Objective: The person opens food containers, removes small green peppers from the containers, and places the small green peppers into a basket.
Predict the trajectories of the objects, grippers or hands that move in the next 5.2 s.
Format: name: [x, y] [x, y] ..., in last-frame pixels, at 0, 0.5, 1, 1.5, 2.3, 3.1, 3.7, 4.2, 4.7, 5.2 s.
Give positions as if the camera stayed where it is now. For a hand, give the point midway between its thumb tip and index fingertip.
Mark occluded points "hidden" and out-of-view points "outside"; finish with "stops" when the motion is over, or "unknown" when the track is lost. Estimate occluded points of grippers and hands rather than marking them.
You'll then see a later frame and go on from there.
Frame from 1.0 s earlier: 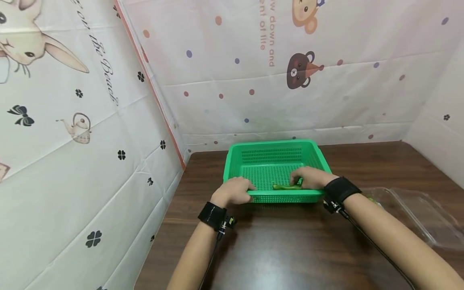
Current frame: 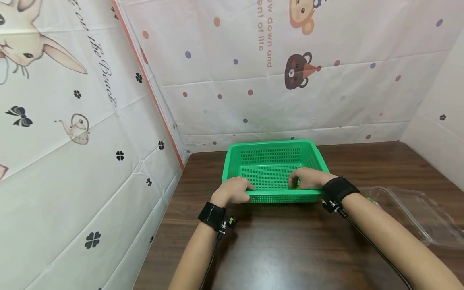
right hand: [295, 191] [292, 185] [301, 176] [321, 173] [362, 198] [377, 212] [378, 216] [381, 221] stops

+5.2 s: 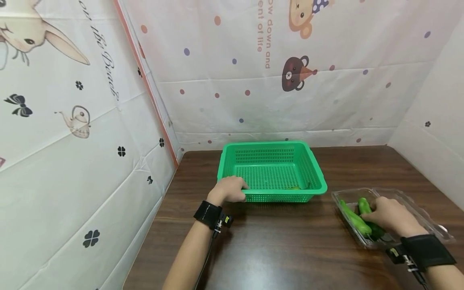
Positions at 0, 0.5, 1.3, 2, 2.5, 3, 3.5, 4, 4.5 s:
small green pepper: [369, 215] [369, 215] [370, 207] [360, 185] [342, 174] [334, 172] [329, 170] [322, 171] [313, 171]
right hand: [372, 219] [372, 219] [371, 212] [363, 190] [345, 181] [338, 178] [332, 177] [327, 176] [319, 175]

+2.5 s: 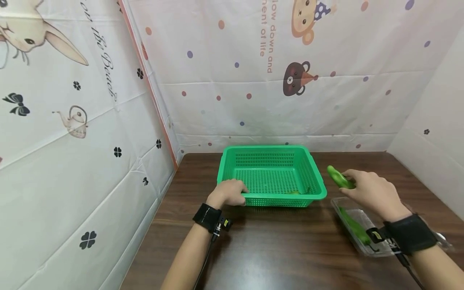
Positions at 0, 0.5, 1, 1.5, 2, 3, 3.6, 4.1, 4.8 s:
small green pepper: [342, 180] [335, 177] [330, 175] [323, 176] [314, 176] [298, 177] [291, 179] [288, 181] [286, 184]
right hand: [345, 186] [338, 184] [332, 182] [327, 181] [319, 180] [305, 179] [298, 181] [295, 182] [293, 184]

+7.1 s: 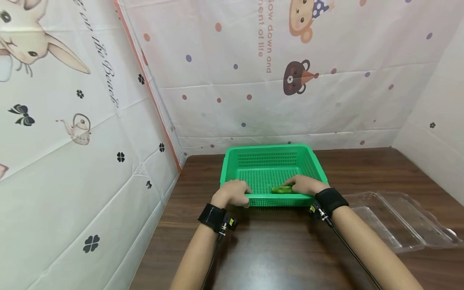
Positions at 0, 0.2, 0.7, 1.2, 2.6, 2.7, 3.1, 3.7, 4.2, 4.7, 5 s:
right hand: [291, 190] [290, 190] [287, 188] [286, 185] [300, 178] [305, 179] [338, 187] [362, 220] [363, 225] [366, 231] [366, 231]

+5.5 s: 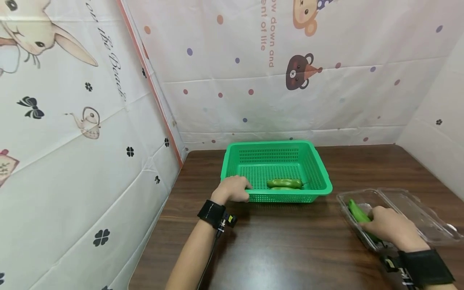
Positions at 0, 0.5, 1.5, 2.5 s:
right hand: [368, 230] [364, 225] [374, 219] unknown

